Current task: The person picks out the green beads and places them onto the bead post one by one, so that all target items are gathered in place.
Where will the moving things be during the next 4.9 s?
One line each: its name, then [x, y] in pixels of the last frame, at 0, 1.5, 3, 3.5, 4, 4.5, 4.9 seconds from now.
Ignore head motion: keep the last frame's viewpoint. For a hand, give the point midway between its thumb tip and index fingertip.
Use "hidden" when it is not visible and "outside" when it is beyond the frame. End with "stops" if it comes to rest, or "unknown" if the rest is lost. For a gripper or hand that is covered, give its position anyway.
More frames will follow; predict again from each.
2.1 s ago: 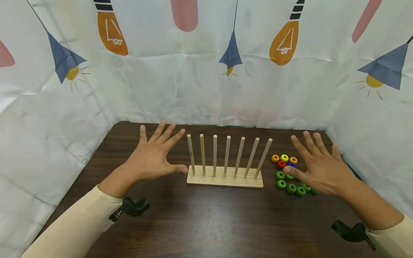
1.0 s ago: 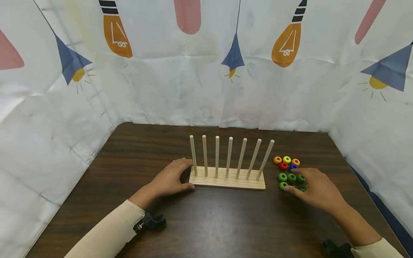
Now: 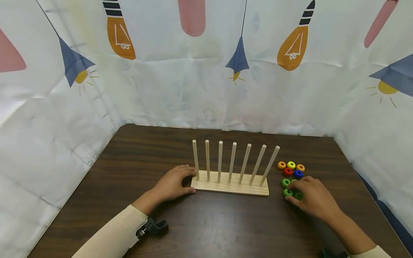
green bead: [288, 193] [297, 157] [286, 145] [275, 144] [268, 144] [260, 144] [253, 142]
right hand: [282, 197] [292, 161] [280, 148] [271, 147] [262, 147] [255, 146] [248, 145]

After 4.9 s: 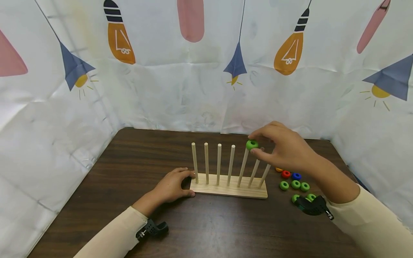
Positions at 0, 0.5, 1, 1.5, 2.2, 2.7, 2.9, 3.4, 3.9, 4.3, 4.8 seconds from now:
green bead: [252, 145] [244, 145] [235, 145] [227, 143] [215, 143] [207, 142] [207, 143] [207, 182] stops
right hand: [247, 148] [238, 148] [229, 148] [220, 145] [207, 145] [199, 144] [198, 145] [210, 143] [238, 139] [265, 141] [288, 151]

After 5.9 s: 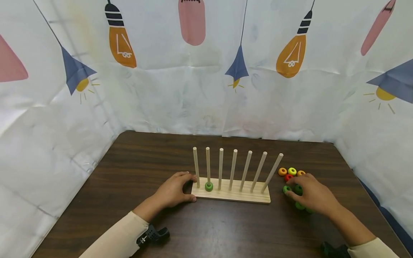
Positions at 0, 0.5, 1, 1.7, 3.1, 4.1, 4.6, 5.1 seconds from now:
green bead: [287, 189] [287, 189] [289, 178] [292, 167] [292, 154] [284, 151] [276, 150] [268, 150]
right hand: [281, 192] [281, 194] [284, 181] [287, 172] [287, 158] [279, 155] [272, 155] [264, 154]

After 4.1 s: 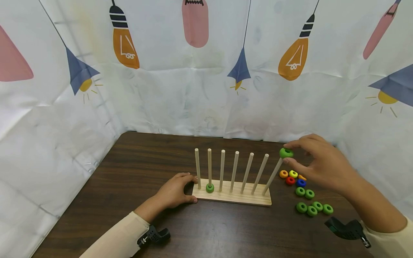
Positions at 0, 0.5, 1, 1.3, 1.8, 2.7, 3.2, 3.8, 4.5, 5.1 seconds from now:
green bead: [286, 153] [279, 152] [272, 152] [268, 152] [260, 152] [248, 150] [242, 150] [236, 150] [228, 150] [222, 149]
right hand: [281, 157] [274, 157] [266, 156] [262, 156] [255, 155] [241, 153] [235, 154] [228, 154] [219, 153] [214, 153]

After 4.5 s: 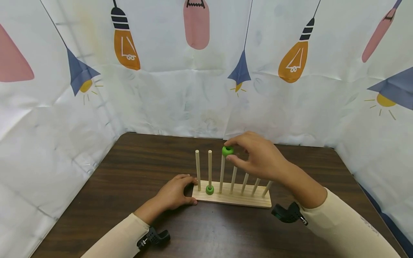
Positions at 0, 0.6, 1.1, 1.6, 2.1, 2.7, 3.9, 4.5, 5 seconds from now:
green bead: [228, 151] [222, 150] [215, 150] [211, 149] [210, 186] stops
right hand: [220, 155] [215, 154] [208, 154] [203, 153] [210, 153] [241, 152] [297, 172] [294, 207] [296, 216]

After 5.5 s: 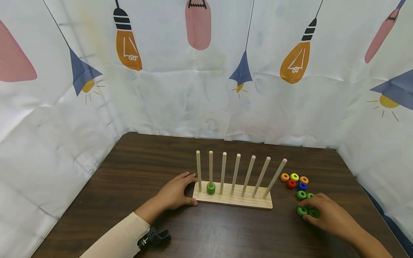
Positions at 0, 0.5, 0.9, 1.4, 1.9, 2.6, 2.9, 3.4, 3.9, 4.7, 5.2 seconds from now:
green bead: [302, 211] [300, 202] [303, 190] [305, 179] [303, 171] [298, 162] [296, 159] [291, 157] [285, 157] [275, 156] [270, 156]
right hand: [296, 218] [295, 206] [298, 194] [300, 183] [299, 176] [295, 166] [293, 163] [287, 161] [280, 161] [271, 160] [267, 160]

